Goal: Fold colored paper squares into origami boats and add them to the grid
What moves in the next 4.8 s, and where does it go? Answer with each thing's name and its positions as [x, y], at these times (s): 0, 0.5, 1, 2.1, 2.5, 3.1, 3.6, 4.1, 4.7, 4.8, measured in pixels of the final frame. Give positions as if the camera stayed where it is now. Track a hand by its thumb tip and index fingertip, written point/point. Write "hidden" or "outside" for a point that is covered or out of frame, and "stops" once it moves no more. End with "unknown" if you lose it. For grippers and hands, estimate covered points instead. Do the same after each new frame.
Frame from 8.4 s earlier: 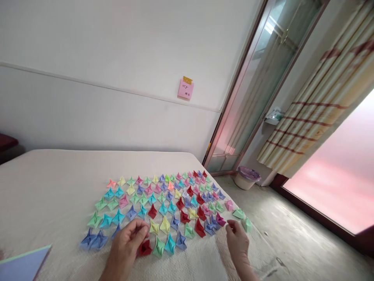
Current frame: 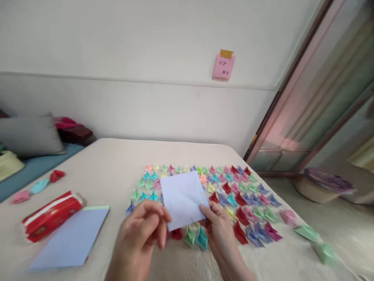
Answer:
lavender paper square: [184, 199] [181, 205] [180, 212] [181, 219] [183, 219] [184, 214] [192, 201] [184, 209] [168, 203] [169, 206]
right hand: [199, 204]/[202, 207] [199, 202]/[198, 208] [199, 214]/[196, 201] [185, 212]/[180, 210] [188, 213]/[187, 215] [189, 212]/[193, 219] [196, 206]/[199, 211] [194, 207]/[198, 204] [192, 219]/[188, 208] [189, 222]/[184, 215]

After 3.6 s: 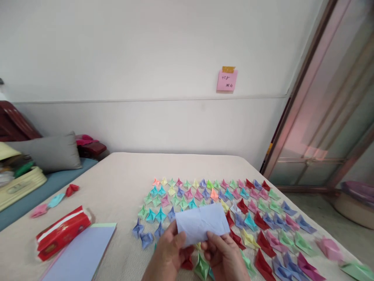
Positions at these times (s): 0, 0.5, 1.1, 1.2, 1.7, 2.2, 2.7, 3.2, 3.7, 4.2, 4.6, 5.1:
lavender paper square: [202, 223] [193, 232] [175, 224] [175, 227] [179, 220] [184, 223] [192, 222] [194, 223] [198, 230] [192, 225] [194, 229] [192, 232]
left hand: [187, 232]/[192, 222] [189, 231]/[188, 233] [178, 226]/[179, 222] [180, 228]/[183, 224] [185, 230]/[192, 241] [194, 237]/[199, 246] [185, 228]/[185, 233] [184, 226]/[186, 238] [189, 236]/[192, 243] [189, 235]/[178, 215] [194, 243]/[192, 238] [187, 234]/[189, 229]
right hand: [206, 229]/[210, 235] [203, 231]/[208, 227] [202, 245]/[197, 232] [198, 249]/[192, 240] [196, 236]/[197, 240] [199, 231]/[206, 236] [191, 245]/[192, 239] [196, 235]/[198, 238] [203, 235]/[205, 237] [201, 234]/[209, 234] [202, 236]/[202, 224] [207, 242]/[202, 235]

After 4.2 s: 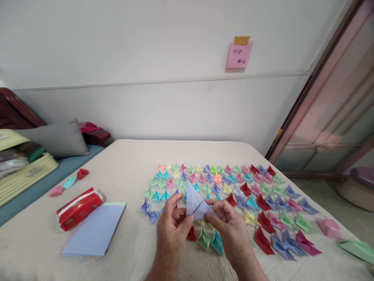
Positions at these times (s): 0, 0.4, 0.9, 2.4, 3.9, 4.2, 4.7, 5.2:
lavender paper square: [197, 205] [198, 208] [197, 211] [198, 225] [195, 217] [194, 215] [193, 216] [196, 215]
left hand: [194, 213]/[183, 196] [198, 220]/[196, 216] [192, 213]/[194, 209] unknown
right hand: [205, 213]/[213, 213] [206, 214]/[207, 204] [212, 220]/[207, 214] [203, 223]/[196, 230] [204, 214]/[213, 225] [204, 218]/[213, 221] [198, 222]/[201, 213] [197, 218]/[202, 223]

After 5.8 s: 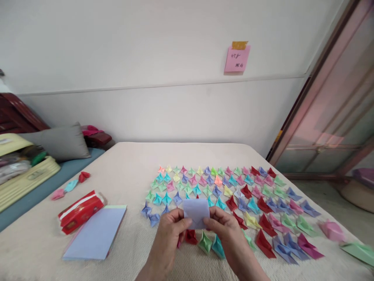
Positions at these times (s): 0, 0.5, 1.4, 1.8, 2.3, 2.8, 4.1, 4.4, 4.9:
lavender paper square: [196, 213] [200, 222] [204, 216] [197, 209] [200, 211] [199, 215] [201, 218] [197, 220] [197, 222]
left hand: [192, 217]/[191, 224] [193, 216]/[192, 225] [195, 218]/[196, 216] [187, 219]/[194, 217] [188, 214]/[188, 200] [201, 226]/[201, 222] [189, 222]/[192, 224] [194, 226]/[198, 218] [196, 227]/[197, 227]
right hand: [203, 217]/[203, 218] [206, 217]/[210, 223] [207, 217]/[208, 209] [206, 220]/[206, 202] [210, 222]/[205, 220] [205, 220]/[211, 195] [210, 223]/[207, 214] [204, 226]/[202, 225] [202, 228]/[202, 230]

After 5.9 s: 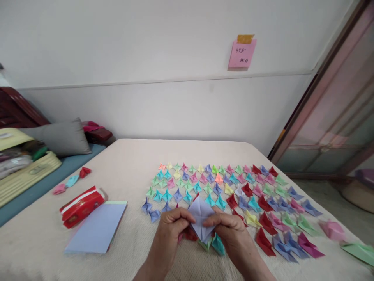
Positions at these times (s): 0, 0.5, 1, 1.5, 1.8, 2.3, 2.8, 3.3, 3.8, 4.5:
lavender paper square: [200, 218] [202, 220] [202, 219] [201, 215] [201, 216] [195, 218] [192, 219] [199, 217] [197, 223] [203, 252]
left hand: [189, 220]/[195, 223] [193, 227]/[204, 229] [200, 229]/[201, 228] [200, 222]/[190, 201] [193, 212]/[187, 199] [199, 221]/[189, 200] [196, 222]/[188, 201] [192, 209]/[184, 194] [188, 227]/[189, 197] [195, 245]/[207, 219]
right hand: [212, 229]/[205, 225] [212, 227]/[209, 228] [213, 229]/[207, 230] [206, 225]/[205, 204] [205, 223]/[205, 203] [200, 220]/[204, 207] [201, 215]/[204, 207] [204, 214]/[209, 206] [208, 217]/[206, 199] [198, 244]/[201, 247]

